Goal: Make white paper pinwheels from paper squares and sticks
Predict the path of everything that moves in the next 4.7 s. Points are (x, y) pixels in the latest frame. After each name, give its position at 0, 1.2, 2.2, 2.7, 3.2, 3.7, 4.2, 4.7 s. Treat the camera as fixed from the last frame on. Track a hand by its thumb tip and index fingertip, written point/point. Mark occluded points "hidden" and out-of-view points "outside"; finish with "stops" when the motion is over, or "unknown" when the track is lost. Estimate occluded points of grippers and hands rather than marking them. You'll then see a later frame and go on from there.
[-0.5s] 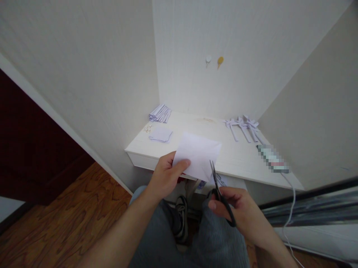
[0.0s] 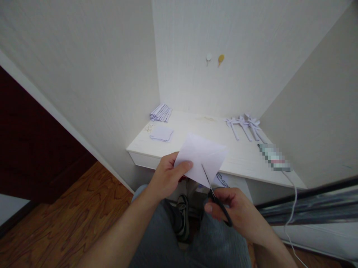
white paper square: (201, 159) (177, 151) (173, 159) (167, 166) (194, 146) (195, 127) (209, 125) (211, 129)
black-handled scissors: (213, 194) (216, 158) (209, 148) (210, 149) (216, 151) (224, 143) stops
left hand: (193, 162)/(191, 167) (177, 160)/(176, 159) (177, 171)/(174, 167) (178, 181)/(172, 171) (206, 161)/(195, 152) (208, 133)/(200, 125) (215, 129)/(211, 129) (217, 133)/(213, 128)
right hand: (200, 207)/(218, 215) (216, 161)/(219, 159) (209, 151)/(212, 148) (210, 153)/(212, 149) (214, 154)/(215, 149) (213, 134)/(213, 137) (224, 132)/(226, 128) (223, 142)/(223, 142)

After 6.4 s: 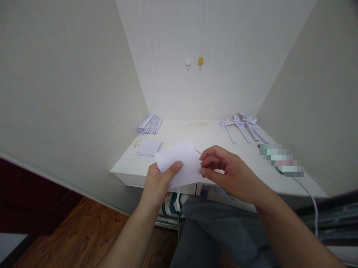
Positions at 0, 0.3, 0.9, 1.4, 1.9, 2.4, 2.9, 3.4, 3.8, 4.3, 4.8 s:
white paper square: (180, 163) (191, 175) (191, 173) (191, 178) (193, 178) (191, 173) (186, 159) (193, 172) (189, 159) (186, 162) (187, 163)
left hand: (183, 161)/(181, 156) (195, 171)/(194, 170) (194, 167)/(191, 167) (195, 172)/(191, 174) (197, 172)/(194, 175) (193, 171)/(189, 165) (185, 158)/(184, 155) (194, 169)/(190, 169) (193, 163)/(190, 155) (190, 160)/(184, 148) (192, 162)/(189, 151)
right hand: (199, 168)/(201, 161) (206, 157)/(207, 150) (217, 169)/(209, 170) (214, 173)/(211, 175) (212, 173)/(212, 175) (214, 171)/(216, 164) (207, 166)/(213, 162) (209, 167)/(207, 158) (206, 162)/(207, 160) (211, 174)/(207, 173) (209, 173)/(210, 172)

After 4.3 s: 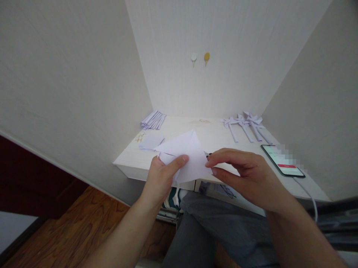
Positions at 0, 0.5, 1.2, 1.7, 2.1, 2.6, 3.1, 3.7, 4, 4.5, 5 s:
white paper square: (186, 156) (187, 157) (190, 156) (192, 162) (196, 156) (189, 154) (187, 155) (190, 157) (189, 157) (177, 160) (169, 156)
left hand: (190, 155)/(185, 143) (192, 156)/(189, 146) (192, 156)/(191, 151) (194, 159)/(191, 160) (192, 152)/(186, 146) (191, 151)/(187, 142) (191, 152)/(189, 142) (194, 155)/(193, 147) (193, 156)/(192, 150) (178, 160)/(178, 158) (168, 159)/(167, 157)
right hand: (210, 168)/(206, 167) (208, 168)/(208, 166) (212, 161)/(215, 158) (216, 161)/(221, 161) (216, 153)/(218, 151) (217, 158)/(208, 159) (213, 166)/(211, 166) (210, 165)/(214, 163) (209, 163)/(216, 159) (193, 162)/(197, 154) (179, 159)/(186, 154)

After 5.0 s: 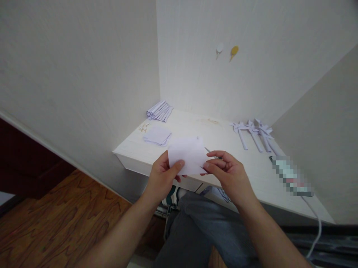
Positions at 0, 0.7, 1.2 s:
white paper square: (187, 156) (193, 177) (193, 169)
left hand: (187, 160)/(184, 157) (183, 171)/(190, 167) (176, 158)/(184, 156)
right hand: (202, 163)/(207, 157) (208, 164)/(202, 160) (202, 168)/(201, 174)

